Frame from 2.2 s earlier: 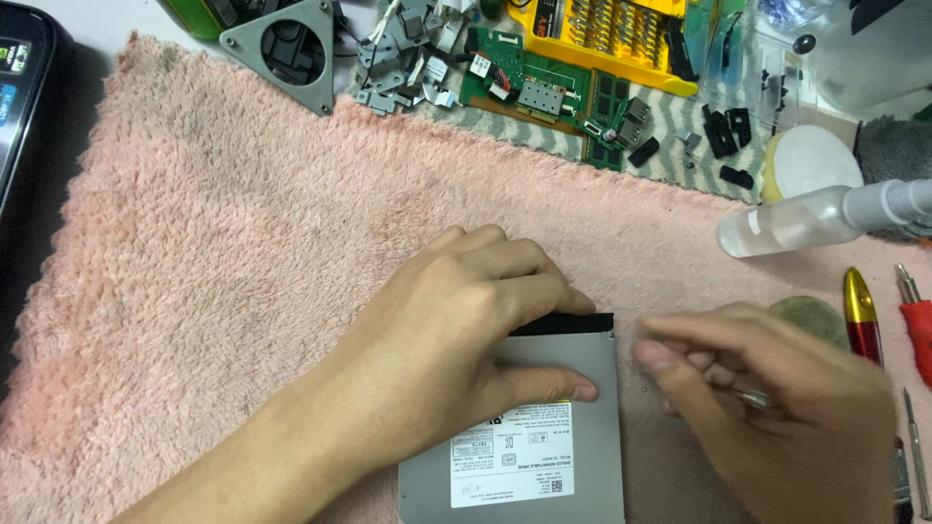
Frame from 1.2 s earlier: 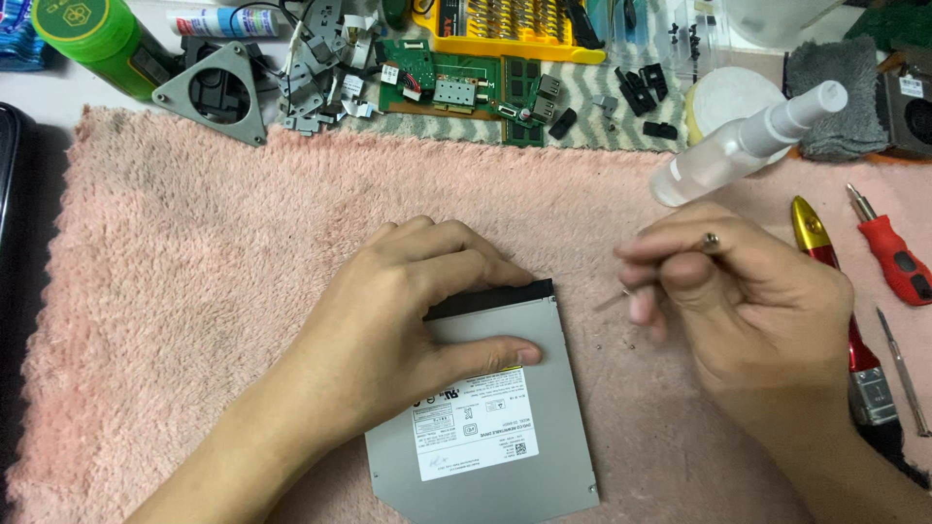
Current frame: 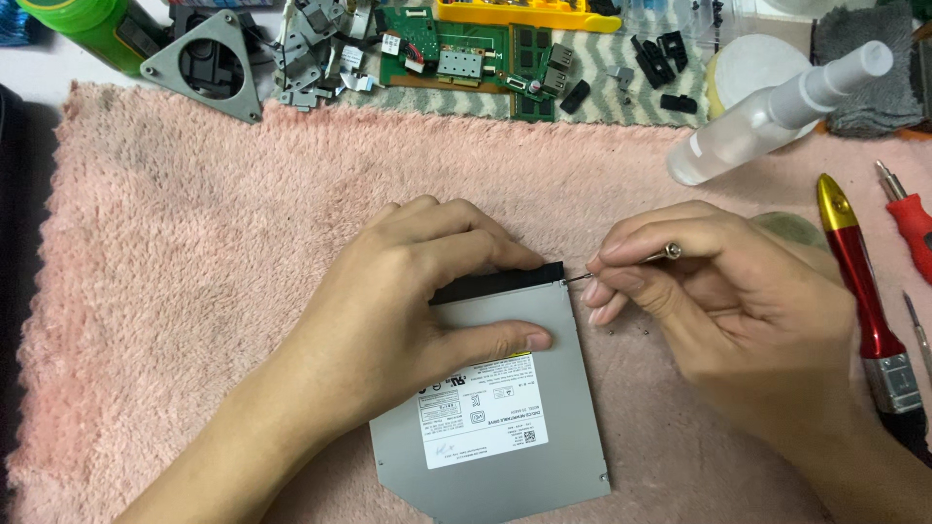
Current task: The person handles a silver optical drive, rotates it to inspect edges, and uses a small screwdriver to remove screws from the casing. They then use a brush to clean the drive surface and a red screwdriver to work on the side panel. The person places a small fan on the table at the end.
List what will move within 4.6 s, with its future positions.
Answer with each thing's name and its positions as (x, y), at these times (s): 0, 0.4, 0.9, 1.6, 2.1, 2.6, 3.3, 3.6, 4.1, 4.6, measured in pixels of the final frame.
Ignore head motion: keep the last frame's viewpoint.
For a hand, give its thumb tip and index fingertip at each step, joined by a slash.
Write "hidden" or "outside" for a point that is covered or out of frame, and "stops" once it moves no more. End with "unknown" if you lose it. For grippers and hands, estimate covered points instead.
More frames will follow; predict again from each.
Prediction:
silver optical drive: (485, 396) (481, 402) (476, 406) (471, 405) (456, 414) (451, 419) (467, 407) stops
small silver precision screwdriver: (626, 265) (614, 273) (614, 269) (642, 263) (654, 299) (646, 313) (607, 333) (599, 326) (626, 271) (617, 276)
left hand: (548, 346)/(540, 270) (545, 348)/(536, 275) (542, 352)/(540, 275) (537, 352)/(539, 269) (544, 364)/(539, 322) (545, 359)/(535, 357) (541, 347)/(523, 350) (544, 351)/(517, 338) (538, 355)/(515, 280) (534, 349)/(534, 269)
right hand: (597, 278)/(604, 259) (576, 282)/(599, 264) (567, 278)/(615, 268) (589, 271)/(628, 266) (611, 280)/(637, 309) (594, 311)/(632, 312) (564, 377)/(602, 355) (566, 343)/(579, 321) (593, 271)/(620, 272) (584, 274)/(609, 271)

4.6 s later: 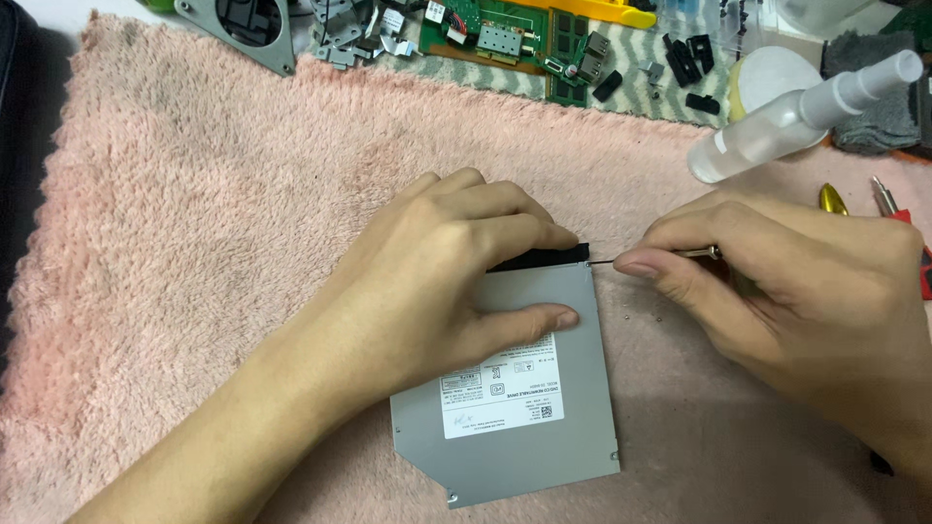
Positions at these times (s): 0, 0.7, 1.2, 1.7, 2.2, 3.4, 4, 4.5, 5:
silver optical drive: (501, 376) (502, 375) (502, 375) (504, 373) (505, 373) (549, 341) (481, 346) (469, 347) (469, 347)
small silver precision screwdriver: (658, 256) (654, 259) (651, 250) (625, 256) (602, 262) (741, 274) (786, 275) (751, 285) (725, 292)
left hand: (574, 323)/(576, 245) (575, 324)/(577, 247) (573, 326)/(576, 249) (578, 322)/(572, 256) (577, 325)/(581, 252) (491, 249)/(535, 189) (446, 285)/(483, 271) (417, 176)/(428, 183) (422, 167)/(431, 164)
right hand: (626, 253)/(650, 252) (623, 256)/(649, 255) (598, 246)/(665, 266) (582, 276)/(700, 262) (611, 261)/(687, 277) (763, 277)/(731, 252) (773, 281)/(808, 230) (721, 291)/(745, 272) (705, 298)/(728, 282)

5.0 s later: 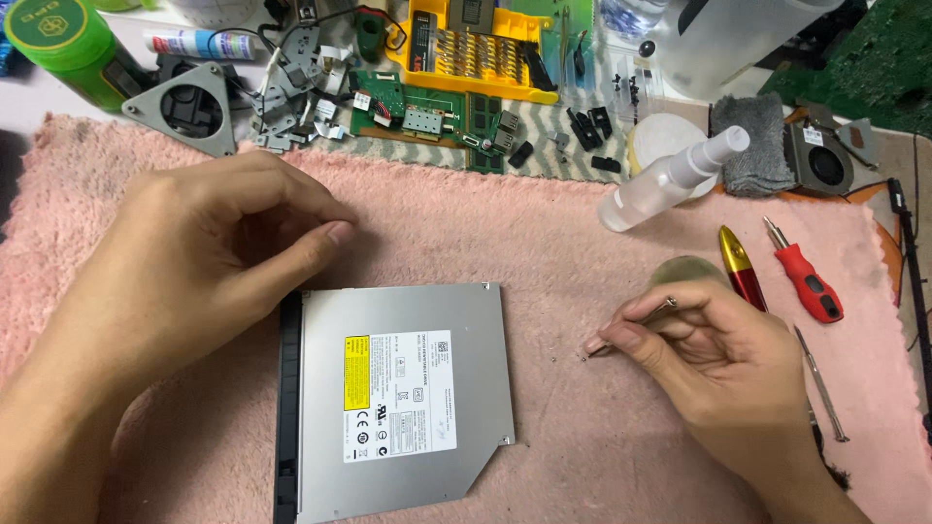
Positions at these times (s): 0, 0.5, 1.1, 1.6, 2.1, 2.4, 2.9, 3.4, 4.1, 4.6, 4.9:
silver optical drive: (395, 399) (395, 399) (393, 392) (396, 385) stops
small silver precision screwdriver: (631, 329) (627, 334) (636, 341) (571, 404) (563, 401) (564, 402) (569, 407) (557, 431) (535, 428) (521, 426) (510, 428)
left hand: (343, 237)/(354, 233) (348, 238)/(361, 234) (387, 302)/(409, 282) (417, 390)/(428, 298) (413, 390)/(431, 306) (417, 390)/(435, 307) (419, 387)/(437, 310) (434, 391)/(446, 310) stops
right hand: (614, 335)/(631, 320) (607, 342)/(624, 329) (610, 343)/(633, 336) (557, 414)/(578, 400) (550, 408)/(570, 395) (545, 410)/(567, 393) (544, 419)/(568, 392) (514, 453)/(544, 417) (493, 450)/(563, 454) (505, 449)/(545, 423) (544, 456)/(586, 456)

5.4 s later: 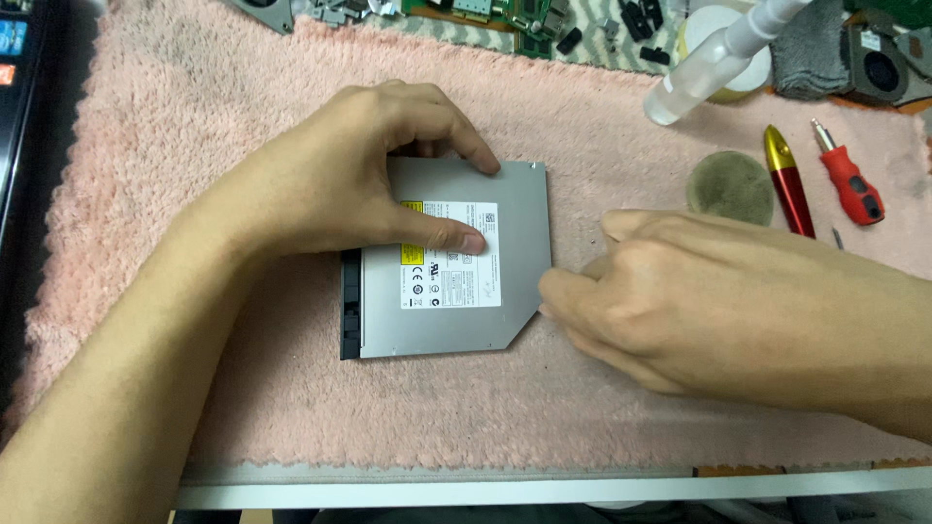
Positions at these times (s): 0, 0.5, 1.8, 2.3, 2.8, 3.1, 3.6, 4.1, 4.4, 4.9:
small silver precision screwdriver: (645, 262) (770, 207) (656, 222) (612, 147) (581, 133) (579, 134) (573, 137) (556, 129) (553, 128) (545, 148)
left hand: (478, 254)/(491, 180) (479, 252)/(490, 179) (483, 250)/(498, 176) (469, 255)/(479, 176) (465, 254)/(477, 180) (464, 258)/(486, 173) (470, 196)/(475, 185) stops
right hand: (580, 318)/(629, 333) (714, 212)/(762, 219) (632, 241)/(645, 224) (587, 167)/(605, 143) (559, 155)/(570, 133) (557, 156)/(570, 132) (548, 157)/(563, 134) (528, 152)/(539, 132) (511, 147)/(543, 142) (519, 167)/(612, 156)

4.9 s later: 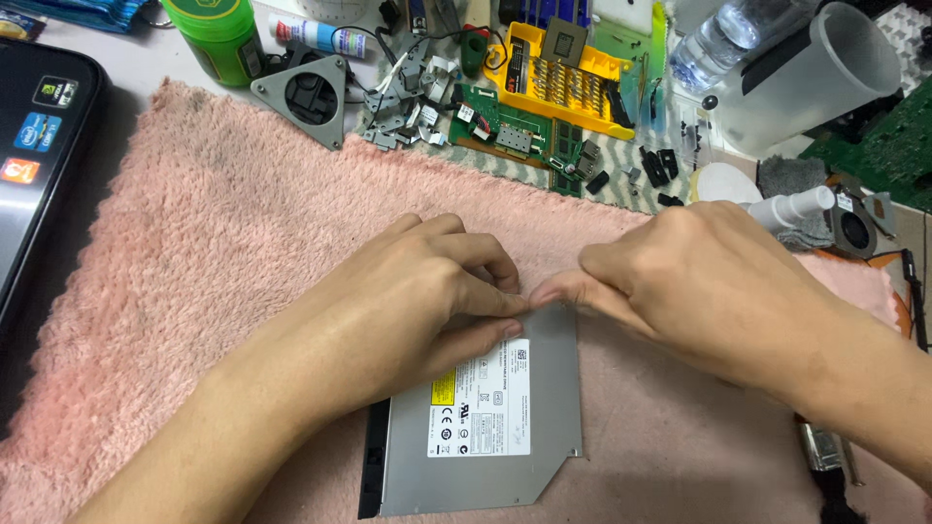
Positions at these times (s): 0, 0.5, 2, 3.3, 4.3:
small silver precision screwdriver: (590, 291) (576, 297) (816, 420) (850, 404) hidden
left hand: (522, 334)/(546, 311) (516, 332)/(528, 315) (562, 299)/(574, 268) (617, 186)/(614, 186) (636, 194)/(648, 183)
right hand: (556, 296)/(646, 299) (612, 305)/(652, 295) (853, 432)/(848, 424) (840, 418)/(836, 407) (848, 412)/(849, 399)

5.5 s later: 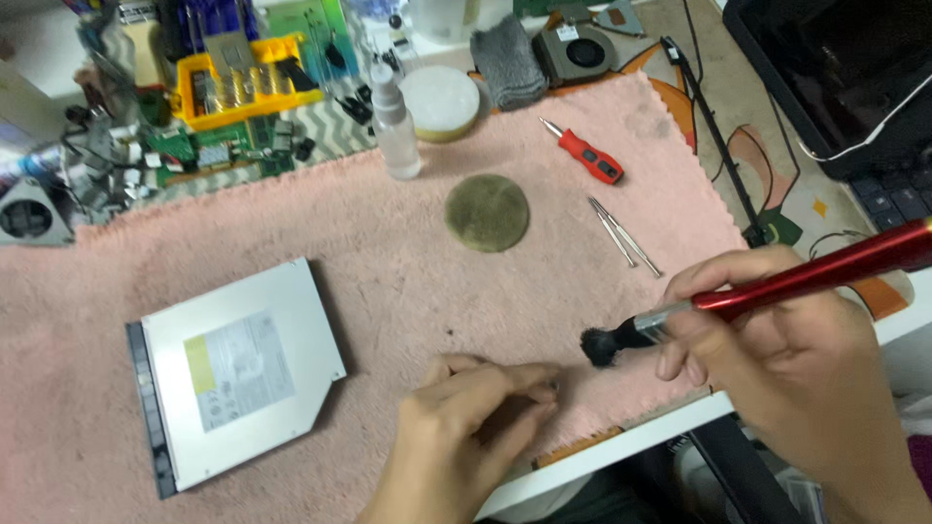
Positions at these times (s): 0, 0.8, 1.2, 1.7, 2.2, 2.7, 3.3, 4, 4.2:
red and gold handled brush: (772, 288) (714, 429) (699, 414) (693, 403) (700, 343) (702, 346) (714, 446) (706, 326) (715, 350)
tiny metal bracket: (555, 386) (520, 393) (517, 388) (513, 397) (526, 397) (532, 398) (532, 384) (535, 400) (534, 400)
left hand: (551, 409)/(555, 385) (545, 401)/(508, 416) (531, 401)/(504, 403) (536, 401)/(507, 412) (555, 400)/(513, 409) (551, 400)/(521, 408) (535, 404)/(532, 393) (532, 399)/(519, 410) (534, 401)/(520, 405)
right hand: (674, 310)/(684, 301) (599, 424)/(586, 393) (595, 425)/(575, 403) (590, 415)/(572, 390) (598, 377)/(584, 362) (581, 382)/(575, 359) (639, 438)/(597, 424) (600, 373)/(588, 358) (595, 388)/(584, 377)

